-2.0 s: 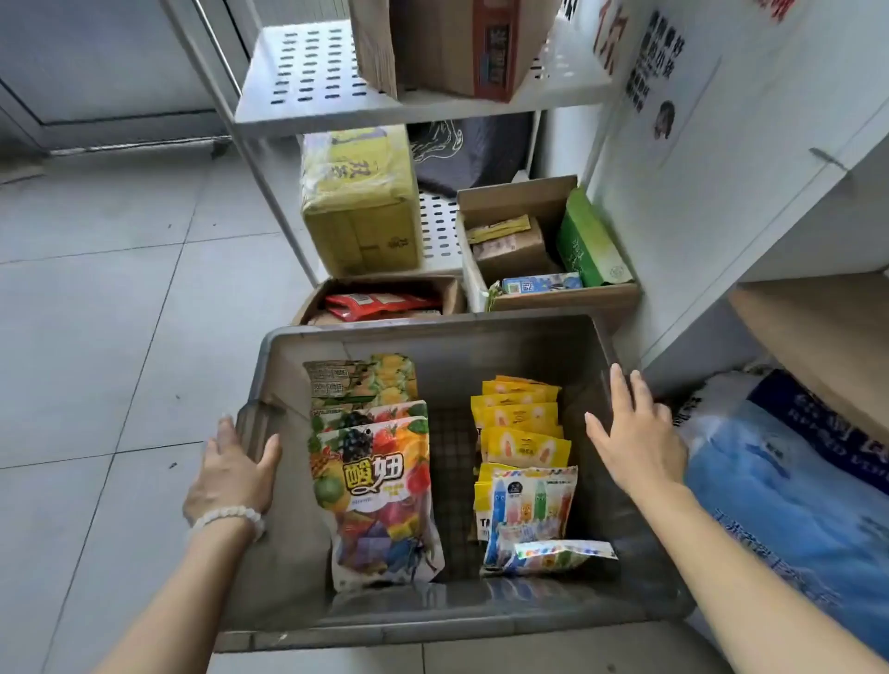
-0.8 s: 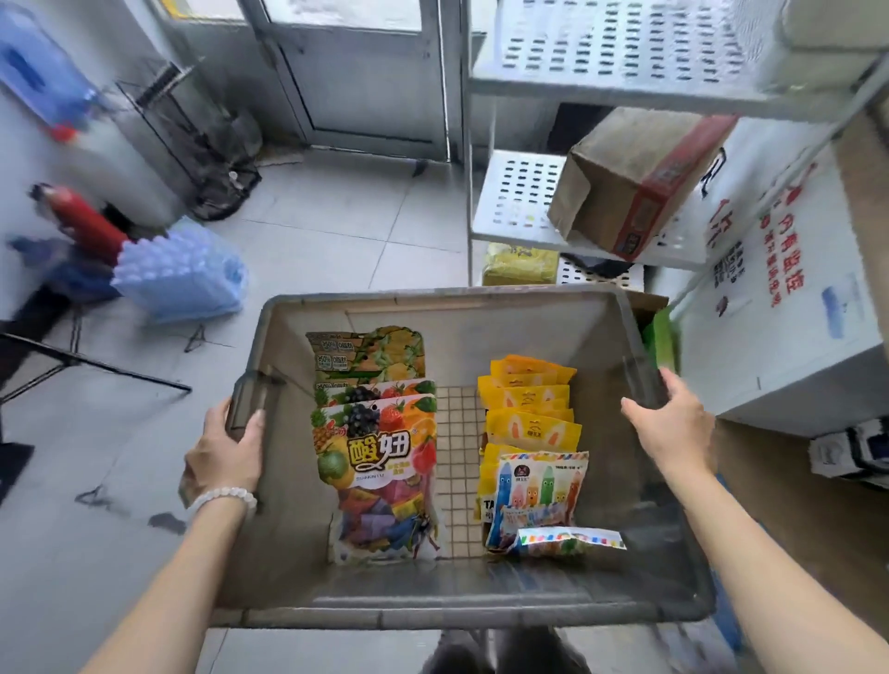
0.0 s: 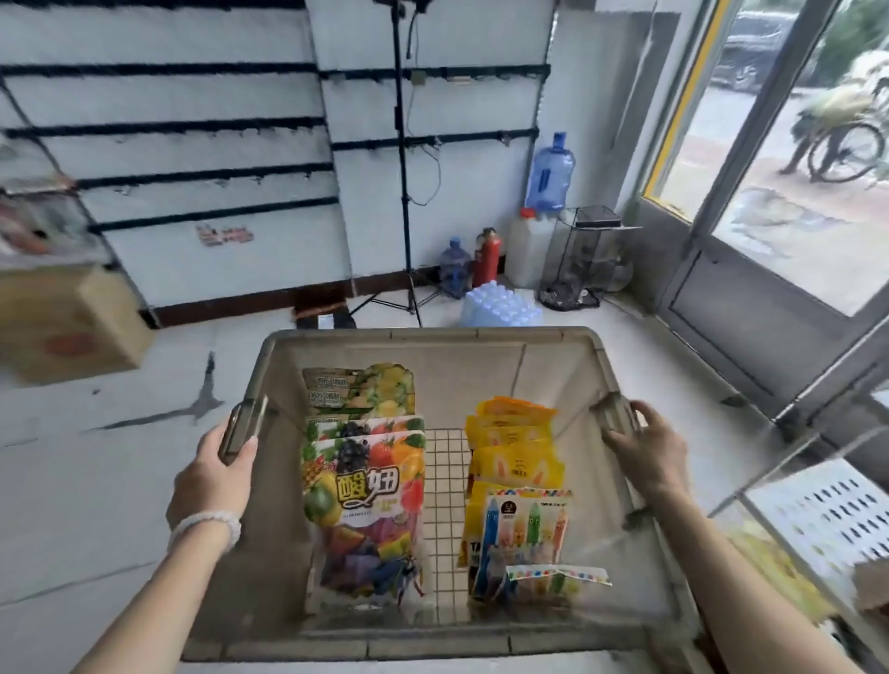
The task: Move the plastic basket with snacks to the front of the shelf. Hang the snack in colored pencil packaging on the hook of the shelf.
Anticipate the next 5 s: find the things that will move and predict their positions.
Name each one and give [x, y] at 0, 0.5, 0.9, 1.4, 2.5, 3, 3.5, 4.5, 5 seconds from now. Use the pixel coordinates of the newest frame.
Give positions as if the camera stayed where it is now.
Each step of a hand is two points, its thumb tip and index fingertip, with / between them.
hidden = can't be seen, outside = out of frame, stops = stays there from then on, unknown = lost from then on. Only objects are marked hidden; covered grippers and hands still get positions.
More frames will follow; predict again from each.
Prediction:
gray translucent plastic basket: [438, 489] [252, 453] [231, 357] [194, 282] [168, 274] [199, 325] [205, 331] stops
colored pencil candy bag: [553, 582] [367, 485] [324, 373] [257, 287] [202, 274] [228, 326] [234, 334] [251, 362] [234, 350]
colored pencil candy bag: [522, 535] [336, 458] [300, 354] [237, 274] [192, 266] [220, 318] [226, 327] [242, 346] [225, 336]
left hand: [253, 437]/[230, 425] [4, 463]/outside [40, 357]/[17, 363] [40, 275]/[20, 280] [80, 256]/[68, 258] [129, 314]/[119, 314] [139, 324]/[129, 325] [238, 349]/[240, 349] [211, 338]/[209, 336]
right hand: [603, 431]/[628, 403] [388, 355]/[404, 331] [336, 277]/[347, 261] [271, 218]/[282, 208] [231, 244]/[243, 238] [250, 297]/[261, 292] [255, 305]/[266, 297] [246, 337]/[251, 331] [228, 326]/[229, 327]

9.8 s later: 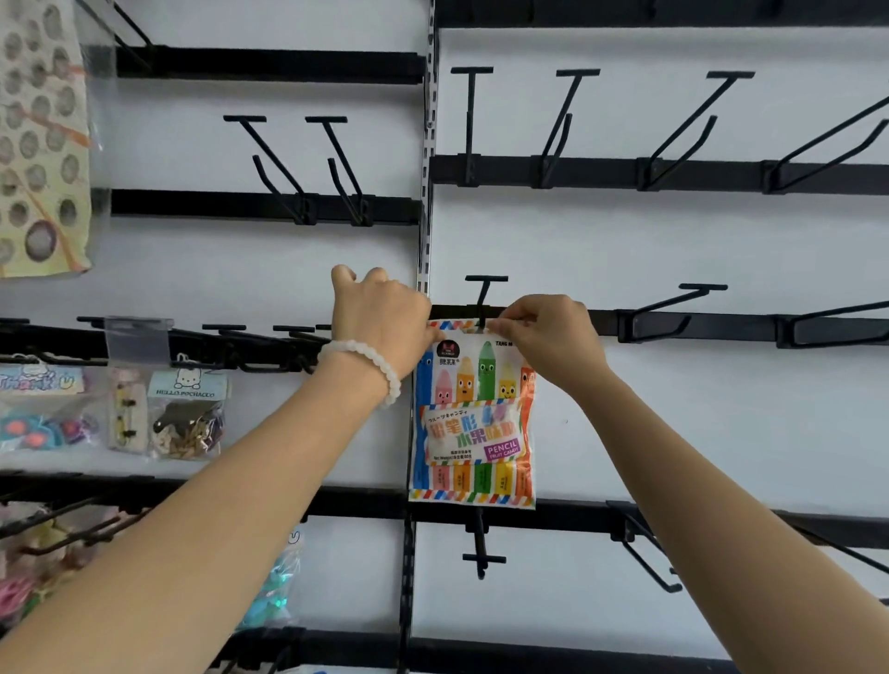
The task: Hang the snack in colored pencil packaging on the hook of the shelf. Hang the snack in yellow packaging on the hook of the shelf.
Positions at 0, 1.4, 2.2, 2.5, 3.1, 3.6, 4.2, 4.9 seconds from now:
left hand: [445, 320]/[409, 323] [524, 624]/[481, 615] unknown
right hand: [487, 316]/[497, 325] [614, 613]/[615, 606] unknown

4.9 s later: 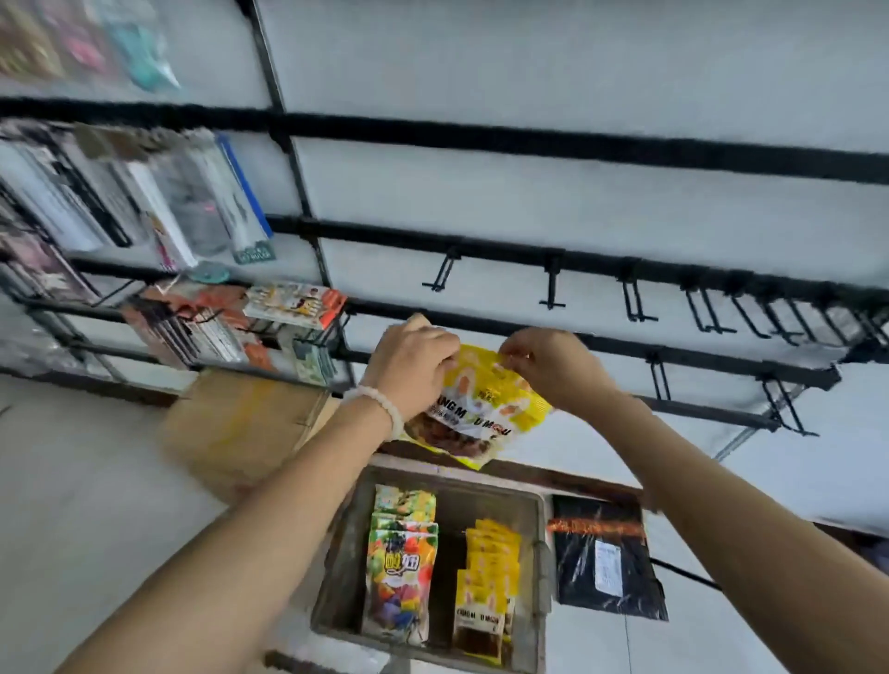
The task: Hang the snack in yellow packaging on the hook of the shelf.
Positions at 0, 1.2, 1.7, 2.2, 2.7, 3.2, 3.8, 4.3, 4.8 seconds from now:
yellow gummy candy bag: [465, 414] outside outside outside outside outside outside outside outside
yellow gummy candy bag: [514, 382] outside outside outside outside stops
left hand: [446, 363]/[443, 370] outside outside outside outside outside outside outside outside
right hand: [499, 355]/[496, 356] outside outside outside outside outside outside outside outside

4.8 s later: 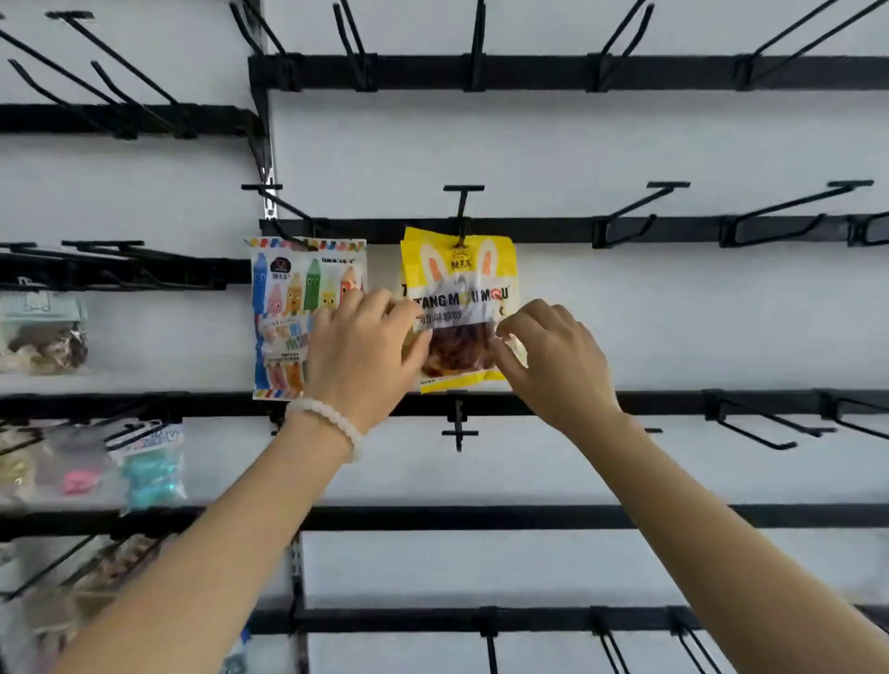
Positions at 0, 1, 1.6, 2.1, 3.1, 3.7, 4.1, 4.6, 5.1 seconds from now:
yellow gummy candy bag: hidden outside outside outside outside outside outside [333, 638] [401, 458]
yellow gummy candy bag: hidden hidden hidden outside outside outside outside [447, 648] [504, 448]
left hand: [424, 329]/[412, 315] outside outside outside outside outside outside [336, 506]/[317, 533] [401, 341]/[382, 347]
right hand: [498, 338]/[506, 339] outside outside outside outside outside outside [440, 493]/[424, 472] [477, 302]/[472, 305]

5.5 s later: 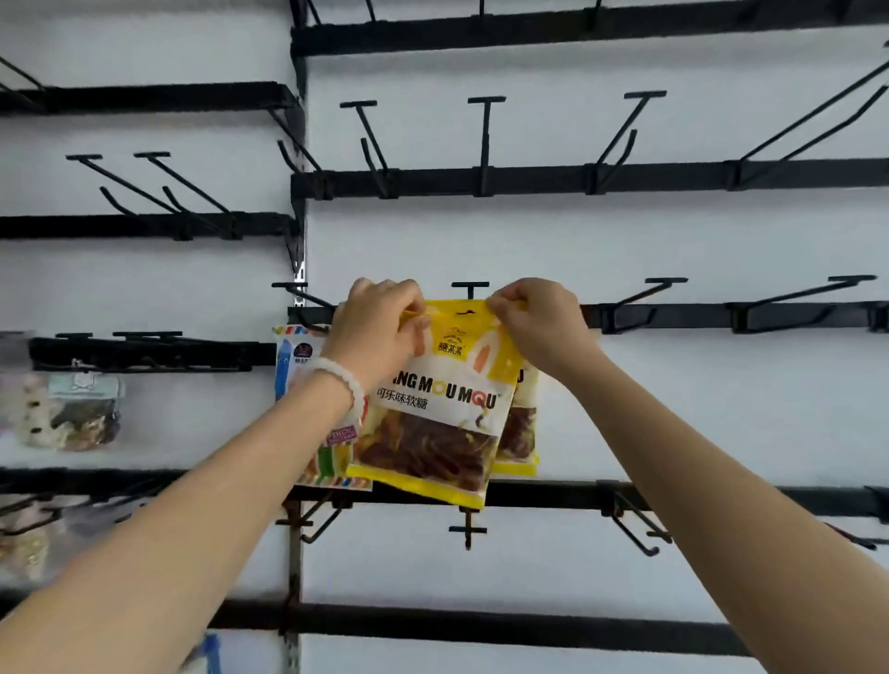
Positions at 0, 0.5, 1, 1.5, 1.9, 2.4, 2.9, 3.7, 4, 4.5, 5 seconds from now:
yellow gummy candy bag: [438, 403] [435, 418] [455, 415] [464, 390] [469, 389] [475, 402] [471, 395] hidden hidden hidden hidden
left hand: [432, 312]/[422, 316] [439, 325]/[429, 331] [441, 339]/[432, 343] [439, 291]/[430, 303] [443, 296]/[436, 305] [447, 314]/[438, 321] [441, 322]/[427, 301] outside outside outside outside
right hand: [493, 291]/[486, 302] [496, 307]/[489, 312] [488, 336]/[498, 331] [498, 287]/[493, 290] [498, 292]/[494, 295] [501, 309]/[498, 313] [505, 329]/[515, 317] outside outside outside outside

